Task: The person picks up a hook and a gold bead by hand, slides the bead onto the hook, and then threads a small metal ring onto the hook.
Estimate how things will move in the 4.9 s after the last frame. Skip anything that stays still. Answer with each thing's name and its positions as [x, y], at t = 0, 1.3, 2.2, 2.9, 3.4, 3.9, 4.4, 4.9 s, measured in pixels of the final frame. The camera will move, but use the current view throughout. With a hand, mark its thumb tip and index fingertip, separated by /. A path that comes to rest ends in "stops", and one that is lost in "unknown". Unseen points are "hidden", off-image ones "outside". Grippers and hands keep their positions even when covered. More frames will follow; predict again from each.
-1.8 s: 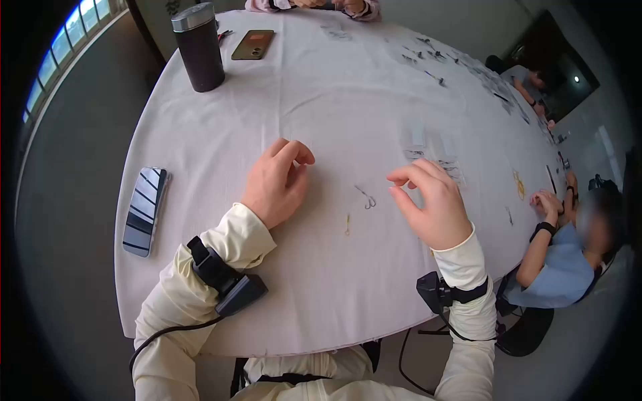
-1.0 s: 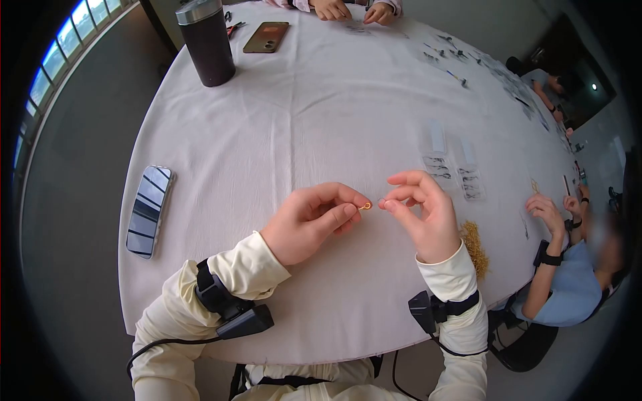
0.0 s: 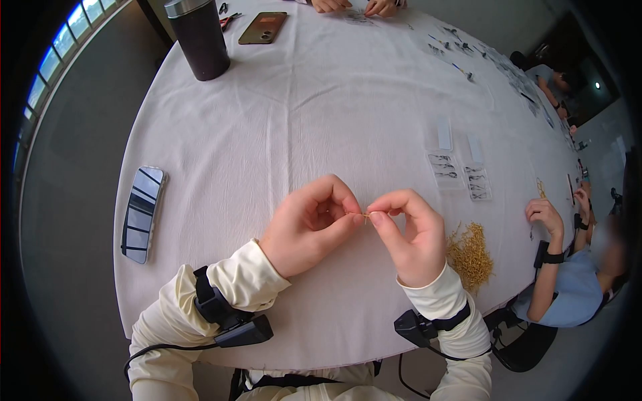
dark metal fishing hook rig: [368, 215] [381, 221] [375, 227] [369, 229] [372, 227] [378, 219] [374, 226] [373, 218]
small gold swivel clip: [362, 215] [353, 192] hidden [356, 228] [361, 226] [354, 212] stops
left hand: [355, 219]/[352, 212] [353, 200]/[353, 200] [351, 229]/[351, 223] [342, 230]/[345, 223] [347, 230]/[353, 223] [344, 216]/[345, 210] stops
right hand: [374, 216]/[374, 210] [378, 215]/[380, 203] [384, 235]/[388, 223] [376, 234]/[378, 223] [375, 235]/[376, 221] [389, 219]/[390, 214] [383, 228]/[387, 219] [383, 221]/[387, 215]

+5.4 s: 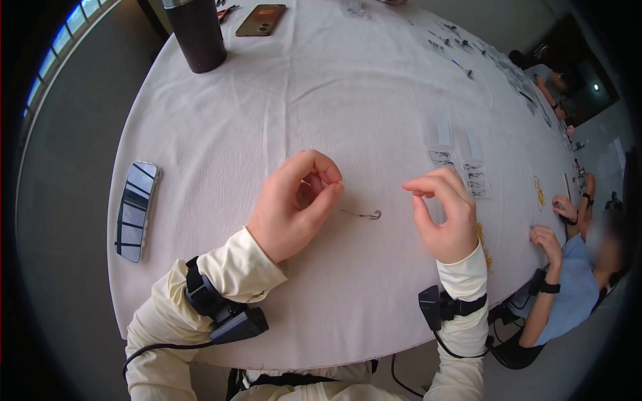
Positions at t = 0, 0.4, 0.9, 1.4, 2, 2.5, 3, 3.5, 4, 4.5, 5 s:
dark metal fishing hook rig: [371, 216] [371, 216] [402, 193] [405, 209] [374, 217] [371, 218] [352, 226] [350, 230] [366, 201] [369, 217] [366, 205]
small gold swivel clip: [340, 182] [343, 184] [348, 189] [357, 199] [366, 210] [368, 219] [357, 199] [350, 189] [361, 202] [359, 199] [364, 206]
left hand: [335, 189]/[333, 186] [337, 191]/[335, 185] [347, 198]/[341, 192] [359, 210]/[351, 200] [362, 221]/[361, 211] [362, 227]/[361, 219] [356, 211]/[351, 205] [350, 196]/[342, 191] [359, 211]/[355, 205] [357, 204]/[357, 198] [360, 215]/[357, 206]
right hand: [407, 205]/[407, 196] [362, 224]/[364, 215] [402, 200]/[404, 199] [421, 201]/[421, 199] [383, 217]/[388, 215] [378, 220]/[383, 216] [384, 221]/[385, 215] [352, 233]/[355, 226] [371, 207]/[379, 200] stops

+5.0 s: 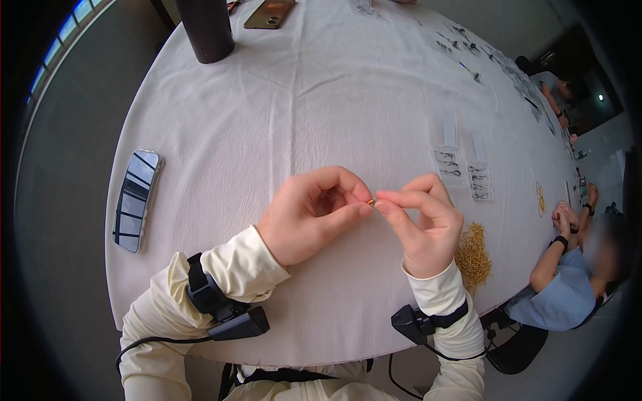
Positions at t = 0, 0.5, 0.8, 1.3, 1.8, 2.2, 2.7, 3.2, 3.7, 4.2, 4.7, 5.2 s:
dark metal fishing hook rig: [373, 202] [372, 215] hidden hidden hidden [356, 228] [354, 198] [362, 202] [368, 197] stops
small gold swivel clip: [370, 203] [374, 206] [376, 208] [373, 206] hidden hidden hidden [355, 209] [351, 203] hidden hidden hidden
left hand: [366, 211]/[364, 202] [361, 211]/[360, 205] [360, 217]/[363, 212] [365, 216]/[360, 210] [365, 209]/[361, 208] [366, 214]/[364, 213] [349, 167]/[356, 176] [351, 174]/[360, 179] [351, 173]/[356, 176] [363, 187]/[361, 183] [362, 182]/[360, 185] [362, 185]/[360, 192]
right hand: [378, 206]/[383, 195] [377, 208]/[381, 203] [380, 203]/[381, 205] [379, 200]/[378, 199] [378, 203]/[382, 201] [382, 203]/[385, 200] [354, 214]/[363, 198] [358, 211]/[366, 204] [365, 209]/[369, 205] [372, 206]/[371, 204] stops

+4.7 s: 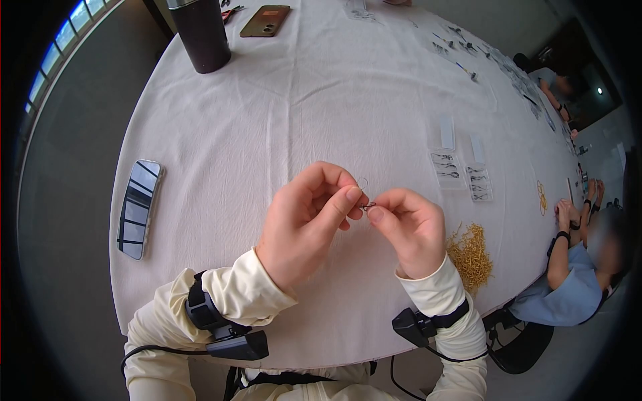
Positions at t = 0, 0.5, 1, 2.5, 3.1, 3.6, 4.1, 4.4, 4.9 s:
dark metal fishing hook rig: [368, 206] [366, 205] [374, 201] [380, 199] [378, 202] stops
left hand: [355, 188]/[355, 191] [357, 191]/[355, 198] [355, 191]/[353, 196] [358, 195]/[353, 198] [365, 210]/[359, 208] [367, 217]/[364, 214] [363, 210]/[361, 207] [362, 216]/[364, 211] [360, 211]/[362, 208]
right hand: [369, 211]/[369, 209] [369, 211]/[371, 206] [382, 203]/[381, 200] [388, 203]/[388, 203] [383, 205]/[382, 201] [380, 207]/[389, 203] [382, 214]/[386, 208] [388, 215]/[390, 208] [391, 218]/[394, 209]

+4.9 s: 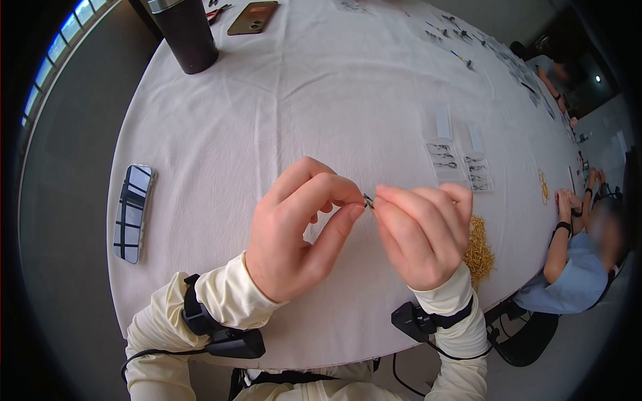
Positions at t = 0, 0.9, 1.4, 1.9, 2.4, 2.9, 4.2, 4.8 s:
dark metal fishing hook rig: [368, 200] [369, 200] [356, 191] [351, 195] [367, 206] [367, 219] stops
left hand: [350, 207]/[350, 204] [351, 214]/[359, 208] [343, 204]/[347, 195] [331, 201]/[330, 196] [354, 209]/[347, 210] [359, 220]/[360, 216] [358, 202]/[356, 206] [359, 213]/[357, 212]
right hand: [384, 214]/[386, 204] [384, 212]/[388, 202] [379, 217]/[367, 196] [374, 222]/[367, 202] [377, 212]/[382, 208] [379, 218]/[379, 204] [381, 217]/[385, 216] [376, 213]/[381, 213]

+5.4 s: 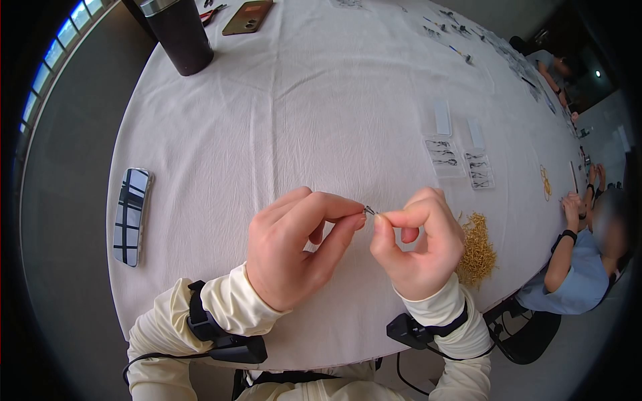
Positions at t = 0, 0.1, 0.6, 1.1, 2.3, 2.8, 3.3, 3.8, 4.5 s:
dark metal fishing hook rig: [369, 210] [371, 209] [368, 208] [367, 212] [370, 219] [367, 216] [362, 205] [363, 207] [376, 235]
left hand: [350, 217]/[353, 214] [354, 222]/[352, 216] [351, 216]/[352, 213] [348, 218]/[353, 215] [355, 229]/[357, 222] [355, 234]/[358, 224] [346, 219]/[348, 210] [346, 213]/[344, 207] [370, 226]/[372, 235]
right hand: [372, 221]/[389, 225] [373, 220]/[389, 224] [373, 213]/[387, 224] [374, 221]/[384, 223] [367, 226]/[378, 218] [375, 224]/[377, 215] [382, 237]/[367, 213] [375, 220]/[380, 201] [376, 227]/[372, 212]

